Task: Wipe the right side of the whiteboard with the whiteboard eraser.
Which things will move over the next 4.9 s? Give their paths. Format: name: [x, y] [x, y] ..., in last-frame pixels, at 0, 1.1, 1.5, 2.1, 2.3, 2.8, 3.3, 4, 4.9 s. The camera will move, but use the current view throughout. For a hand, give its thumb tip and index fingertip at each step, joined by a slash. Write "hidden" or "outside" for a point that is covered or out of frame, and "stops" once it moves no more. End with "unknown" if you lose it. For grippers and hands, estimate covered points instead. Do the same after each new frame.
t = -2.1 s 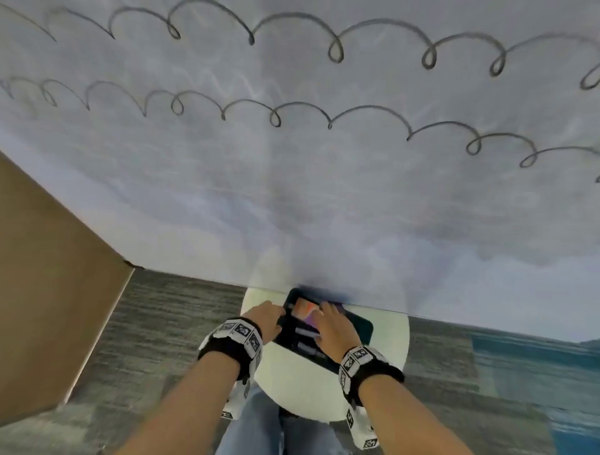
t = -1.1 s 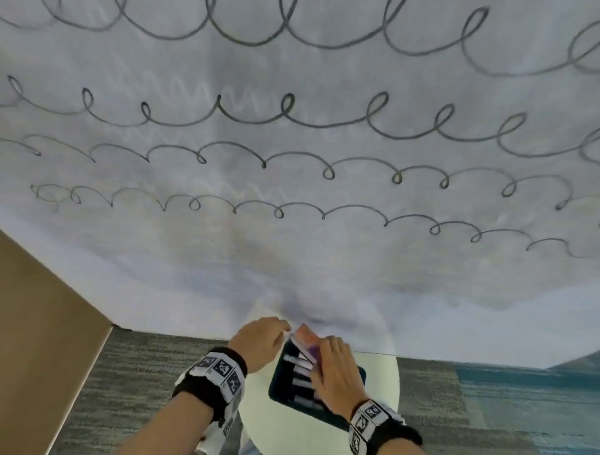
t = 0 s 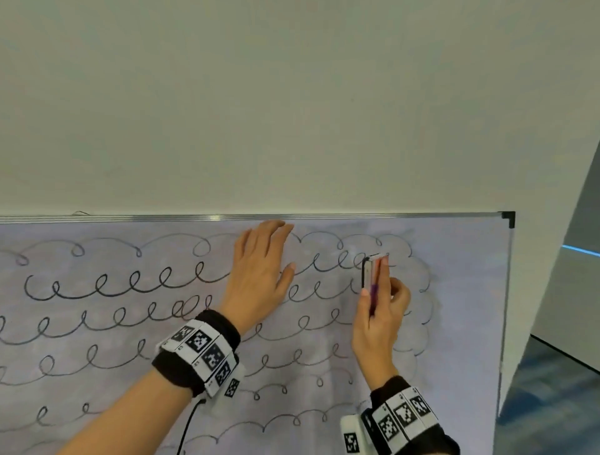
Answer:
orange and purple whiteboard eraser: [372, 284] [401, 251] [398, 254] [396, 272] [408, 265] [426, 267] [405, 254] [412, 273] [436, 288]
left hand: [292, 262]/[289, 228] [357, 245]/[337, 215] [356, 245]/[338, 215] [357, 245]/[338, 215] [355, 245]/[339, 215] [355, 245]/[340, 215] [335, 234]/[337, 213] [334, 231]/[332, 214] [333, 230]/[333, 214]
right hand: [367, 291]/[389, 263] [389, 256]/[384, 233] [390, 259]/[379, 237] [386, 280]/[378, 256] [401, 273]/[389, 252] [418, 274]/[413, 251] [393, 260]/[387, 232] [406, 284]/[394, 259] [424, 291]/[430, 269]

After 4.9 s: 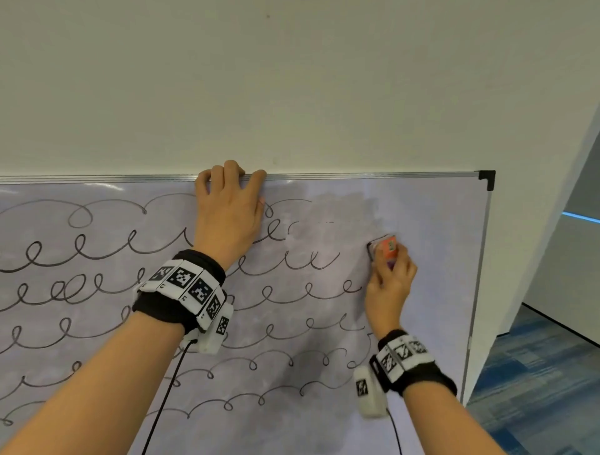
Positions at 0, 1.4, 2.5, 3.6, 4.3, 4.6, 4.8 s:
orange and purple whiteboard eraser: [386, 263] [398, 301] [380, 329] [371, 351] [360, 370] [348, 375] [357, 383]
right hand: [376, 266]/[375, 241] [386, 302]/[393, 282] [370, 330]/[381, 318] [365, 345]/[375, 340] [354, 365]/[363, 360] [342, 367]/[350, 363] [358, 374]/[362, 372]

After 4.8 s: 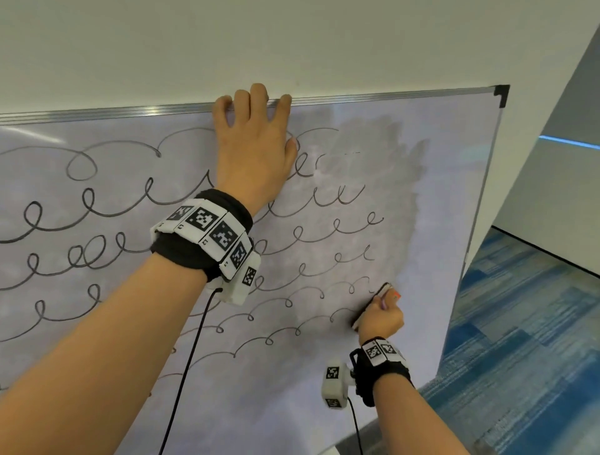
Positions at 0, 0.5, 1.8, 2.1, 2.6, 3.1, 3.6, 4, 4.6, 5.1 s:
orange and purple whiteboard eraser: [378, 305] [353, 316] [358, 305] [377, 296] [383, 267] [372, 265] [373, 276] [382, 244] [377, 243] [362, 239]
right hand: [379, 297]/[381, 296] [359, 304]/[355, 305] [347, 306]/[355, 296] [367, 295]/[375, 288] [371, 271]/[375, 251] [364, 272]/[359, 252] [360, 281]/[361, 263] [371, 252]/[366, 230] [372, 255]/[359, 233] [351, 253]/[340, 230]

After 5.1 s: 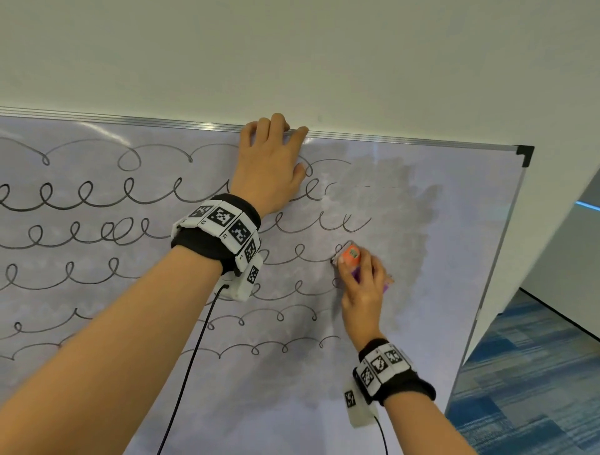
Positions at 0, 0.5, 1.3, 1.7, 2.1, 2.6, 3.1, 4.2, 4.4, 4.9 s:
orange and purple whiteboard eraser: [361, 268] [371, 252] [357, 258] [358, 246] [371, 218] [360, 218] [350, 185] [320, 232] [356, 193] [378, 207]
left hand: [300, 162]/[298, 131] [301, 162]/[299, 132] [301, 161]/[299, 133] [300, 161]/[299, 131] [299, 161]/[300, 132] [295, 161]/[298, 130] [251, 149]/[255, 127] stops
right hand: [349, 281]/[341, 256] [359, 262]/[351, 241] [345, 274]/[338, 244] [344, 258]/[339, 230] [356, 231]/[353, 200] [344, 227]/[341, 195] [329, 190]/[329, 153] [304, 238]/[291, 218] [344, 206]/[333, 177] [363, 216]/[364, 182]

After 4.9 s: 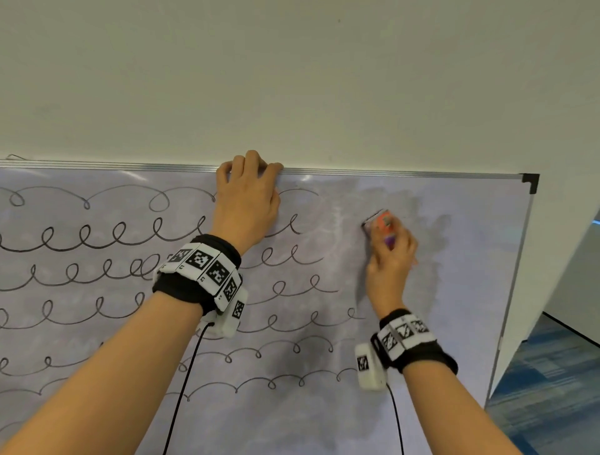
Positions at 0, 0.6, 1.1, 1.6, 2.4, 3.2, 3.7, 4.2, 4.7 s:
orange and purple whiteboard eraser: [389, 238] [404, 216] [356, 216] [330, 206] [324, 277] [347, 278] [365, 290] [388, 316] [387, 336]
left hand: [269, 188]/[273, 168] [270, 187]/[273, 168] [266, 190]/[273, 168] [212, 184]/[222, 166] [216, 181]/[225, 170] [226, 183]/[231, 172] [237, 181]/[237, 172] [248, 184]/[248, 173] [248, 184]/[249, 171]
right hand: [375, 246]/[375, 216] [388, 214]/[393, 189] [341, 226]/[334, 195] [316, 213]/[300, 186] [315, 284]/[296, 268] [338, 291]/[328, 264] [356, 303]/[347, 277] [377, 323]/[380, 299] [376, 329]/[389, 321]

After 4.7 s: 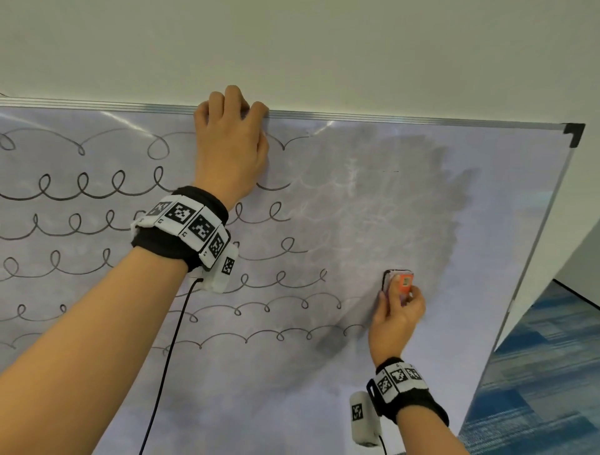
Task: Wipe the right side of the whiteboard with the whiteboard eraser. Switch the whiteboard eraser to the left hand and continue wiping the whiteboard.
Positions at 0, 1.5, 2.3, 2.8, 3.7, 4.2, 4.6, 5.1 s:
orange and purple whiteboard eraser: [397, 295] [350, 354] [321, 337] [337, 307] [273, 228] [247, 137] [270, 180] [283, 169]
left hand: [253, 128]/[254, 115] [252, 131]/[253, 115] [252, 132]/[253, 116] [250, 144]/[255, 117] [258, 199]/[300, 218] [263, 153]/[244, 116] [265, 194]/[289, 157] [273, 180]/[303, 148]
right hand: [386, 288]/[400, 281] [354, 339]/[356, 349] [319, 329]/[331, 329] [330, 302]/[358, 284] [283, 213]/[274, 167] [365, 118]/[364, 98] [369, 123]/[363, 111] [370, 127]/[364, 112]

